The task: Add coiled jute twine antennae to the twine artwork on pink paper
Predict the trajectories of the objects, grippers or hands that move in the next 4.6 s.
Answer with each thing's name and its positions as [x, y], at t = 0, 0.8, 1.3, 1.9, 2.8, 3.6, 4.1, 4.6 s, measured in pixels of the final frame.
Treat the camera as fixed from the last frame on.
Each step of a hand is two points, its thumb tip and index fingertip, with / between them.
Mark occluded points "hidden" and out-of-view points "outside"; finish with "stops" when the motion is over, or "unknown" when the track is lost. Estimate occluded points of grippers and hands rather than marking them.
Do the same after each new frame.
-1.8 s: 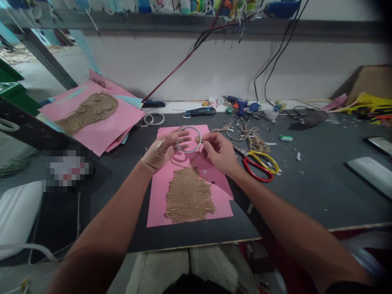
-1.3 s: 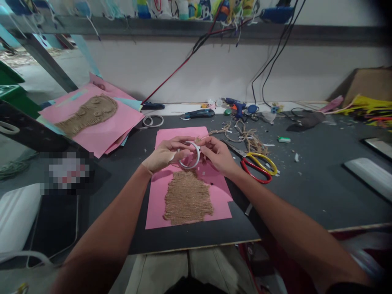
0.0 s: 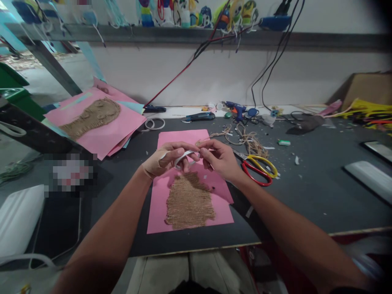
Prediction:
thin white tape roll: [185, 158] [192, 150] [192, 147] [192, 150] [181, 143] [175, 140] [177, 140] [178, 141]
red and yellow handled scissors: [255, 167] [255, 167] [255, 167] [255, 167] [251, 166] [245, 135] [234, 136] [220, 151]
left hand: [185, 151]/[198, 151] [202, 165]/[202, 159] [201, 164]/[199, 158] [198, 164]/[198, 159] [191, 147]/[190, 136] [176, 132]/[177, 128] [176, 133]/[178, 130] [177, 133]/[180, 132]
right hand: [199, 149]/[198, 149] [199, 149]/[200, 148] [200, 151]/[199, 149] [201, 151]/[199, 149] [253, 170]/[263, 169] [238, 134]/[243, 139] [234, 122]/[224, 139] [216, 155]/[219, 154]

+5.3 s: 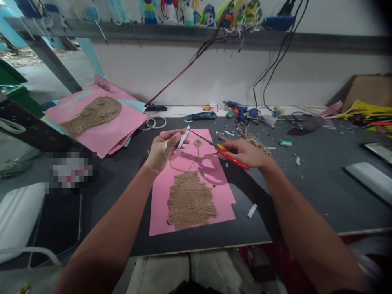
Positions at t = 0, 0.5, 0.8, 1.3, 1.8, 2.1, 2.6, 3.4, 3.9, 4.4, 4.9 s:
thin white tape roll: [183, 140] [185, 140] [185, 141] [185, 142] [186, 143] [188, 146] [187, 147] [187, 151] [187, 151] [187, 151] [190, 150]
left hand: [182, 134]/[186, 132] [184, 135]/[187, 132] [184, 136]/[187, 133] [184, 136]/[188, 133] [187, 139]/[187, 135] [190, 142]/[188, 139] [191, 144]/[189, 134] [190, 146]/[191, 137] [192, 148]/[192, 137] stops
right hand: [217, 154]/[223, 159] [219, 157]/[224, 159] [220, 157]/[226, 160] [221, 158]/[227, 160] [220, 158]/[228, 160] [220, 159]/[227, 161] [222, 165]/[228, 162] [229, 175]/[224, 164] [224, 166]/[225, 165] stops

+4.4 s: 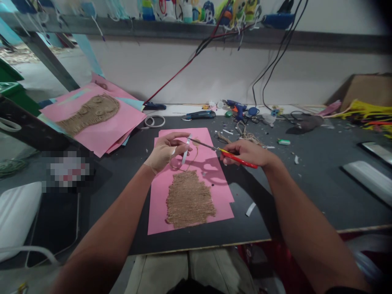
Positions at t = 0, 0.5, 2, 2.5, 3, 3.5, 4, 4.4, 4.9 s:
thin white tape roll: [186, 150] [188, 149] [183, 146] [166, 133] [163, 138] stops
red and yellow handled scissors: [226, 154] [227, 154] [223, 152] [218, 152] [220, 153] [219, 156] [220, 155] [233, 147] [230, 153]
small white tape piece: hidden hidden hidden [185, 137] [185, 141] [182, 144] [183, 141] [188, 138] [194, 143]
left hand: [190, 147]/[190, 136] [191, 149]/[190, 136] [187, 147]/[186, 135] [172, 134]/[169, 124] [170, 141]/[172, 133] [183, 145]/[183, 145] [184, 144]/[183, 140] [188, 146]/[187, 139] [193, 151]/[193, 139]
right hand: [222, 163]/[225, 162] [222, 164]/[225, 163] [215, 161]/[230, 160] [214, 156]/[223, 158] [217, 157]/[220, 159] [215, 160]/[220, 161] [217, 158]/[223, 160] [231, 146]/[241, 150] [197, 143]/[197, 146]

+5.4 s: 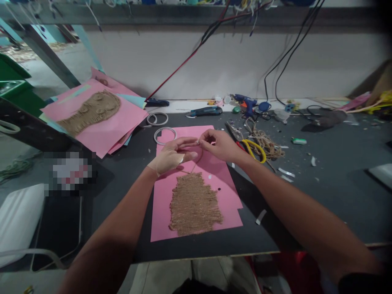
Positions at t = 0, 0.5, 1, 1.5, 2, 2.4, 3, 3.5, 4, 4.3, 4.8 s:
left hand: [199, 154]/[197, 140] [197, 150]/[196, 143] [198, 150]/[197, 145] [197, 151]/[197, 146] [197, 151]/[197, 147] [198, 151]/[196, 147] [197, 150]/[196, 145] [193, 135]/[191, 130] [198, 126]/[198, 123] stops
right hand: [199, 142]/[200, 144] [207, 137]/[207, 141] [207, 137]/[207, 140] [206, 138]/[207, 141] [206, 138]/[207, 138] [204, 137]/[207, 137] [207, 138]/[207, 137] [206, 138]/[207, 137] [207, 139]/[204, 137] stops

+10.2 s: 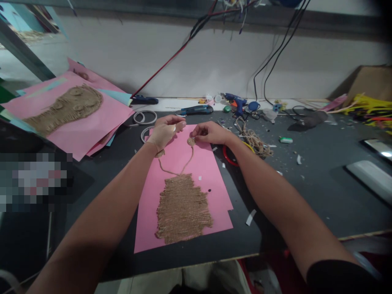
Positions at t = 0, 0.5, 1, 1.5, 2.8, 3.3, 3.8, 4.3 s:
right hand: [195, 141]/[193, 137] [195, 139]/[194, 139] [200, 138]/[197, 139] [214, 137]/[211, 135] [197, 141]/[197, 140] [191, 144]/[197, 141] [196, 144]/[199, 142] [191, 145]/[200, 144]

